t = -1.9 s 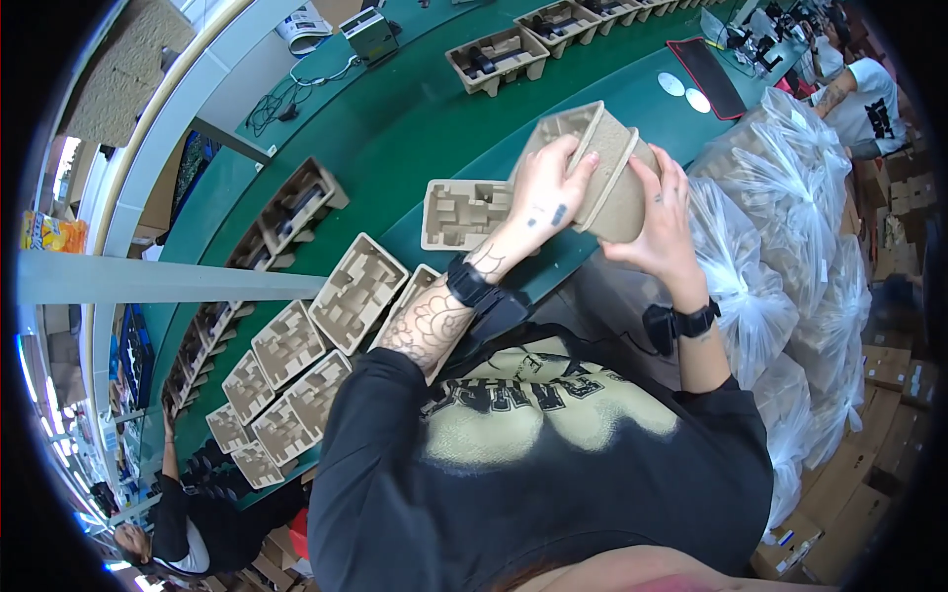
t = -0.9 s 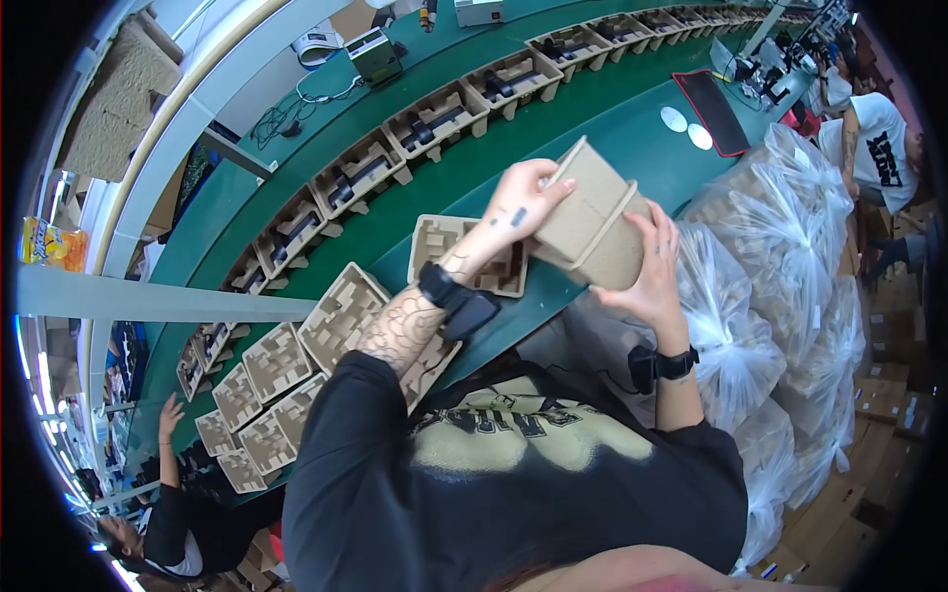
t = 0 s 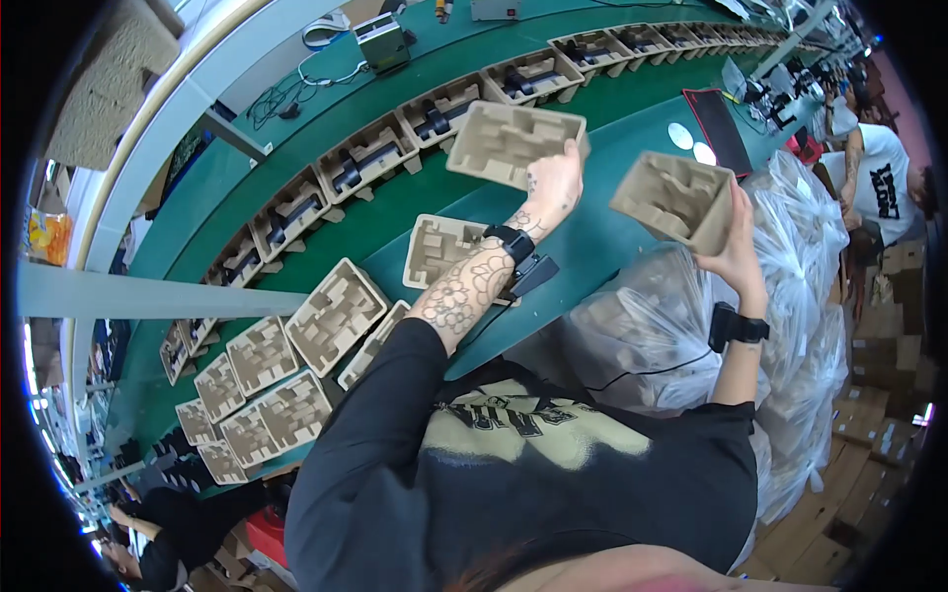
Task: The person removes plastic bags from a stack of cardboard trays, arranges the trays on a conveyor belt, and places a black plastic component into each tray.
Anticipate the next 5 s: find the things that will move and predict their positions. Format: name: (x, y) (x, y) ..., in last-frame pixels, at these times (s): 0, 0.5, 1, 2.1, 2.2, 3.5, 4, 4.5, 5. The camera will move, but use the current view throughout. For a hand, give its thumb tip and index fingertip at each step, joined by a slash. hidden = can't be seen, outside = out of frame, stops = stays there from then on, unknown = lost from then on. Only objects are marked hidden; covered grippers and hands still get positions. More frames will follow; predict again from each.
molded cardboard tray: (515, 145) (532, 192) (480, 175) (437, 223) stops
molded cardboard tray: (675, 201) (634, 165) (665, 179) (551, 233) stops
black plastic cylindrical component: hidden hidden hidden hidden hidden (172, 487) (172, 487) (192, 483) (208, 473)
left hand: (579, 161)/(566, 145) (509, 228)/(532, 198) (484, 227)/(493, 190) (244, 488)/(237, 494) (238, 490)/(231, 498) (224, 441)/(213, 433) (253, 472)/(246, 455) (226, 469)/(217, 456) (188, 468)/(177, 466)
right hand: (701, 253)/(738, 178) (683, 212)/(695, 167) (657, 201)/(651, 191) (481, 308)/(450, 275) (437, 343)/(403, 313) (233, 397)/(211, 375) (200, 424)/(184, 400) (195, 415)/(191, 404) (221, 439)/(211, 432)

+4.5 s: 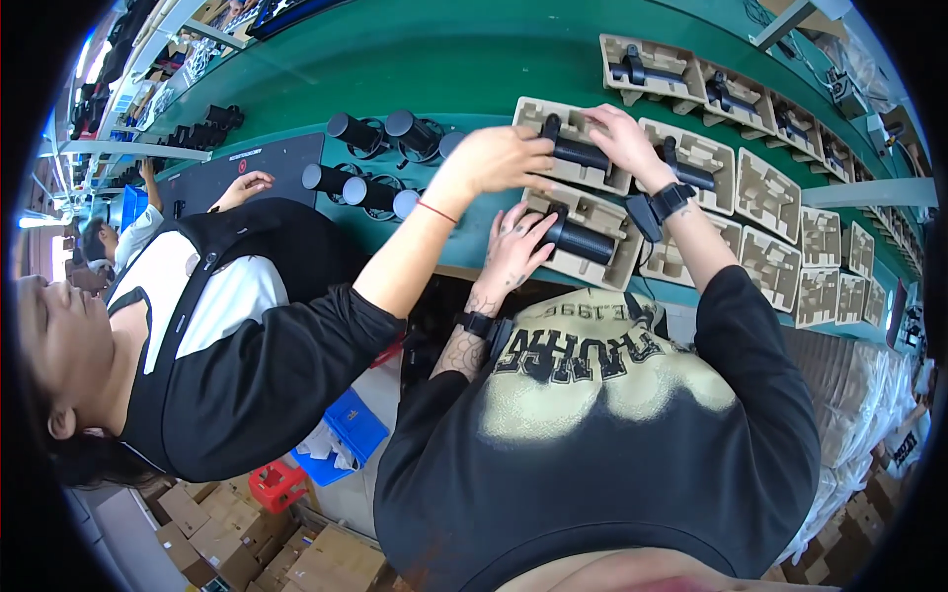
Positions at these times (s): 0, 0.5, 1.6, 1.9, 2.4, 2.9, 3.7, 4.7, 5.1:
black plastic cylindrical component: (459, 149) (459, 149) (679, 262) (685, 253) stops
black plastic cylindrical component: (416, 206) (410, 206) (554, 211) (657, 228) (758, 268) (763, 273) stops
black plastic cylindrical component: (413, 133) (413, 133) (413, 133) (413, 133) (413, 133) (413, 133) (445, 152) (759, 197) (759, 197)
black plastic cylindrical component: (372, 194) (372, 194) (372, 194) (372, 194) (372, 194) (372, 194) (374, 211) (764, 259) (809, 241)
left hand: (549, 245)/(552, 218) (443, 192)/(425, 174) (501, 200)/(514, 188) (645, 226)/(664, 246) (604, 195)/(591, 184) (404, 205)/(373, 200) (381, 207)/(357, 198) (767, 265)/(780, 282) (773, 248)/(769, 259)
right hand: (590, 142)/(585, 124) (569, 200)/(565, 179) (721, 241)/(712, 266) (716, 273)/(728, 232) (777, 295)/(777, 276) (784, 294)/(786, 275) (467, 156)/(450, 132) (785, 302)/(773, 237) (823, 260)/(826, 239)

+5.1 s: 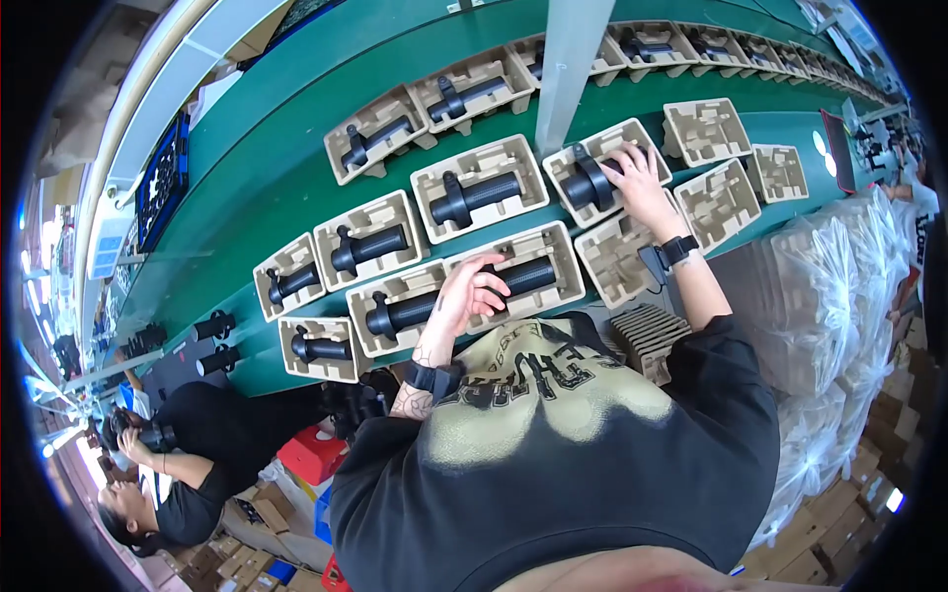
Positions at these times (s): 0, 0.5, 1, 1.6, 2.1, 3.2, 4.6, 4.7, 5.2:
black plastic cylindrical component: (213, 326) (213, 326) (213, 326) (213, 326) (213, 326) (213, 326) (213, 326) (213, 326) (203, 346)
black plastic cylindrical component: (218, 361) (218, 361) (218, 361) (218, 361) (218, 361) (218, 361) (235, 372) (234, 376) (287, 429)
black plastic cylindrical component: hidden hidden (235, 326) (230, 331) (680, 284) (634, 247) stops
black plastic cylindrical component: hidden hidden (255, 365) (254, 361) (306, 370) (715, 210) hidden hidden hidden
left hand: (480, 259)/(503, 262) (328, 303)/(320, 295) (282, 365)/(282, 361) (259, 353)/(246, 360) (256, 341)/(281, 328) (548, 270)/(560, 261) (227, 364)/(221, 369) (238, 387)/(234, 392) (277, 455)/(279, 454)
right hand: (631, 190)/(614, 164) (572, 196)/(569, 178) (325, 301)/(310, 272) (243, 330)/(222, 319) (729, 266)/(720, 257) (734, 213)/(725, 192) (240, 339)/(225, 331) (220, 346)/(198, 343) (213, 340)/(205, 333)

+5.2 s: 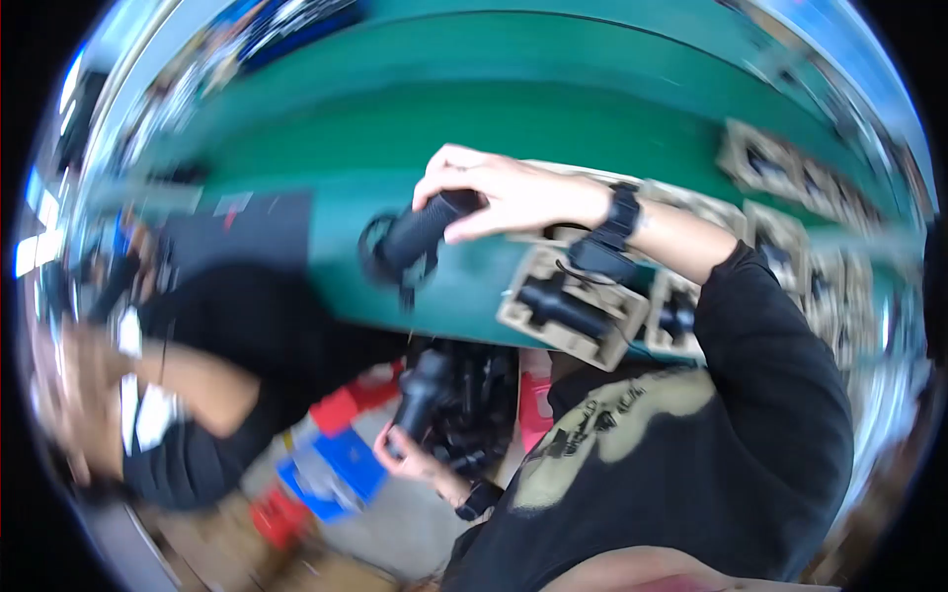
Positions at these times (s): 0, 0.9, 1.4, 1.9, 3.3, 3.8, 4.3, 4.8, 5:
molded cardboard tray: (765, 241) (765, 241) (765, 241) (765, 241) (760, 234) (707, 129) (722, 138) stops
molded cardboard tray: (684, 229) (684, 229) (684, 229) (684, 229) (674, 218) (614, 112) (630, 117) (627, 109) (627, 109)
molded cardboard tray: (565, 208) (565, 208) (565, 208) (565, 208) (561, 200) (488, 110) (518, 103) (511, 94) (511, 94)
molded cardboard tray: (772, 322) (772, 322) (772, 322) (772, 322) (772, 322) (772, 322) (772, 322) (764, 318) (759, 304)
molded cardboard tray: (573, 306) (573, 306) (573, 306) (573, 306) (573, 306) (573, 306) (573, 306) (555, 301) (552, 313)
black plastic cylindrical component: (550, 215) (550, 215) (550, 215) (550, 215) (547, 204) (483, 117) (510, 111) (508, 99) (508, 99)
black plastic cylindrical component: (566, 308) (566, 308) (566, 308) (566, 308) (566, 308) (566, 308) (566, 308) (551, 305) (548, 319)
black plastic cylindrical component: (678, 236) (678, 236) (678, 236) (678, 236) (666, 222) (607, 117) (629, 123) (624, 114) (624, 114)
black plastic cylindrical component: (681, 317) (681, 317) (681, 317) (681, 317) (681, 317) (681, 317) (681, 317) (677, 337) (666, 325)
black plastic cylindrical component: (760, 246) (760, 246) (760, 246) (760, 246) (759, 238) (702, 131) (721, 144) (722, 136) (722, 136)
black plastic cylindrical component: (419, 234) (839, 266) (852, 278) stops
black plastic cylindrical component: (421, 397) (701, 359) (810, 301) (874, 321) (869, 324) (869, 324) hidden hidden hidden
left hand: (398, 433)/(393, 429) (709, 322)/(707, 317) (810, 305)/(814, 311) (824, 332)/(819, 344) (618, 205)/(600, 208) (564, 106)/(545, 109) (589, 119)/(574, 106) (635, 319)/(612, 313) (626, 318)/(599, 303)
right hand: (461, 235)/(436, 212) (864, 268)/(856, 279) (850, 303)/(857, 274) (872, 332)/(878, 315) (717, 240)/(727, 241) (672, 127)/(680, 137) (678, 141)/(679, 142) (722, 333)/(753, 305) (719, 312)/(748, 285)

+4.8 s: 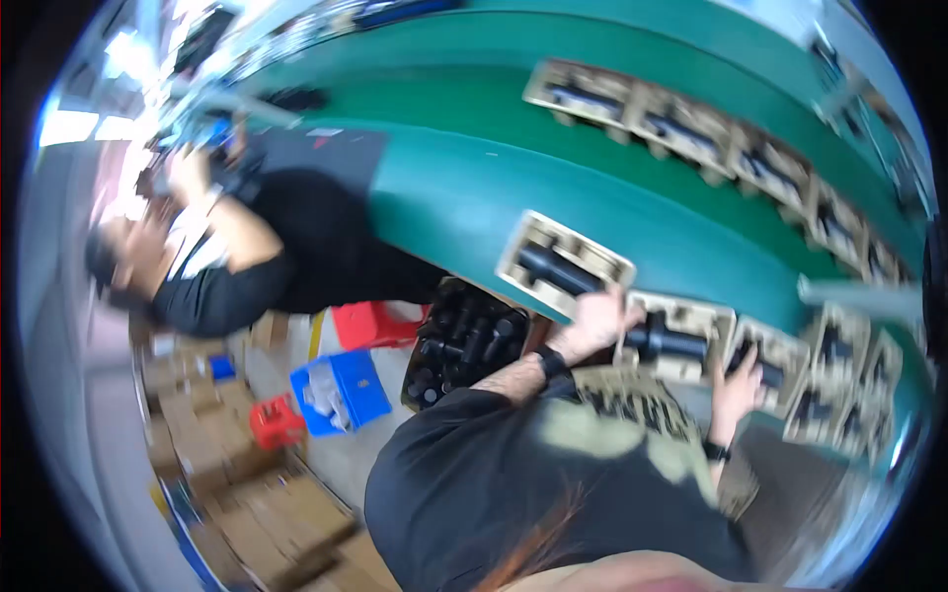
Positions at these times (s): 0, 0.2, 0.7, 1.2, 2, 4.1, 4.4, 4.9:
molded cardboard tray: (773, 170) (773, 170) (773, 170) (773, 170) (773, 170) (760, 153) (749, 162) hidden
molded cardboard tray: (767, 366) (766, 349) (650, 235) (463, 104) (488, 82) (471, 71) stops
molded cardboard tray: (675, 339) (671, 325) (540, 211) (395, 107) (424, 77) (406, 72) stops
molded cardboard tray: (564, 268) (561, 279) (446, 185) (342, 103) (370, 70) (359, 63) stops
black plastic cylindrical component: (560, 269) (555, 284) (443, 188) (340, 106) (366, 73) (359, 66) stops
black plastic cylindrical component: (667, 342) (664, 332) (531, 215) (389, 110) (420, 80) (403, 75) stops
black plastic cylindrical component: (758, 369) (759, 353) (641, 240) (459, 109) (483, 85) (468, 74) stops
black plastic cylindrical component: (770, 173) (770, 173) (770, 173) (770, 173) (770, 173) (757, 158) (746, 165) hidden
left hand: (632, 311)/(614, 299) (628, 311)/(608, 289) (501, 192)/(491, 187) (375, 105)/(374, 106) (406, 69)/(404, 68) (497, 147)/(479, 145) (516, 103)/(506, 109) (567, 153)/(551, 138)
right hand: (719, 365)/(759, 348) (724, 343)/(760, 325) (599, 241)/(633, 197) (444, 126)/(458, 92) (474, 112)/(481, 76) (724, 171)/(723, 128) (710, 172)/(712, 130) unknown

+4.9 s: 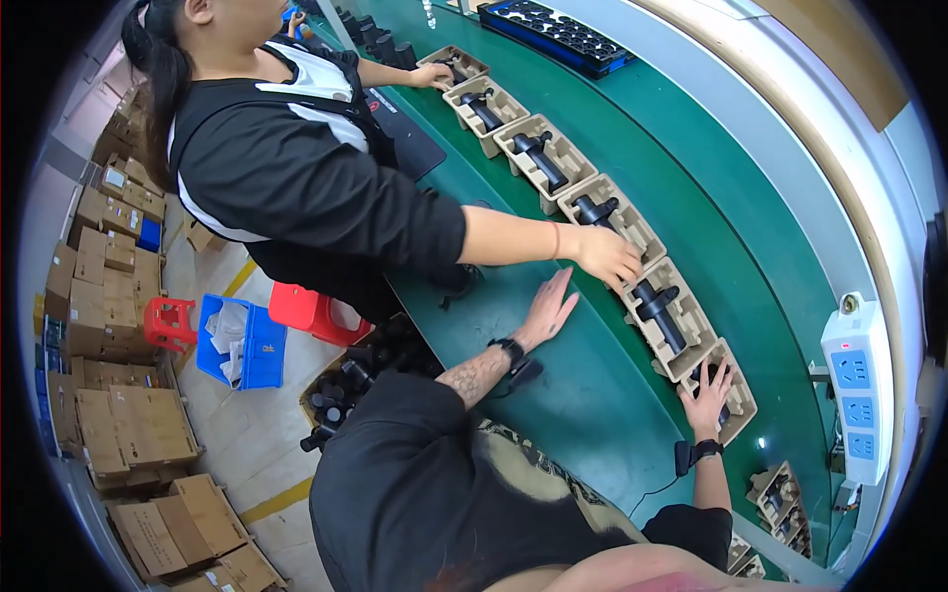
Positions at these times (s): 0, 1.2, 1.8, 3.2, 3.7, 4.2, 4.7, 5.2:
molded cardboard tray: hidden hidden hidden (731, 568) (717, 557) (721, 547) (721, 550) (727, 554)
molded cardboard tray: hidden hidden hidden (689, 591) (679, 584) (669, 576) (654, 551) (612, 574)
molded cardboard tray: hidden hidden hidden (710, 531) (707, 524) (700, 508) (697, 510) (719, 501)
molded cardboard tray: hidden hidden hidden (664, 567) (662, 558) (655, 537) (637, 505) (592, 527)
molded cardboard tray: hidden (709, 399) (710, 333) (731, 374) stops
molded cardboard tray: (668, 315) (663, 310) (656, 268) hidden hidden (684, 271) stops
molded cardboard tray: (610, 222) (606, 223) (598, 195) hidden hidden (627, 186) stops
molded cardboard tray: (545, 157) (544, 151) (536, 137) hidden hidden (588, 135) stops
molded cardboard tray: (486, 108) (499, 104) (502, 120) hidden hidden hidden hidden (705, 401)
molded cardboard tray: (453, 68) (481, 80) (537, 193) hidden hidden hidden hidden (700, 406)
black plastic cylindrical component: (600, 219) (609, 227) (618, 235) hidden hidden hidden hidden (716, 410)
black plastic cylindrical component: (659, 314) (658, 311) (665, 300) hidden hidden hidden hidden (726, 425)
black plastic cylindrical component: (539, 158) (547, 155) (552, 164) hidden hidden hidden hidden (711, 401)
black plastic cylindrical component: hidden (703, 403) (712, 347) hidden (751, 428) stops
black plastic cylindrical component: hidden hidden hidden (705, 532) (703, 526) (694, 508) (692, 510) (716, 500)
black plastic cylindrical component: hidden hidden hidden (727, 567) (714, 556) (722, 545) (718, 550) (723, 554)
black plastic cylindrical component: hidden hidden hidden (661, 565) (660, 559) (652, 537) (634, 506) (589, 528)
black plastic cylindrical component: hidden hidden hidden (684, 591) (673, 585) (664, 574) (649, 549) (607, 571)
left hand: (574, 298)/(568, 272) (636, 376)/(654, 347) (550, 402)/(555, 381) (679, 548)/(699, 548) (676, 542)/(697, 536) (664, 559)/(666, 548) (646, 528)/(644, 522) (605, 551)/(601, 547)

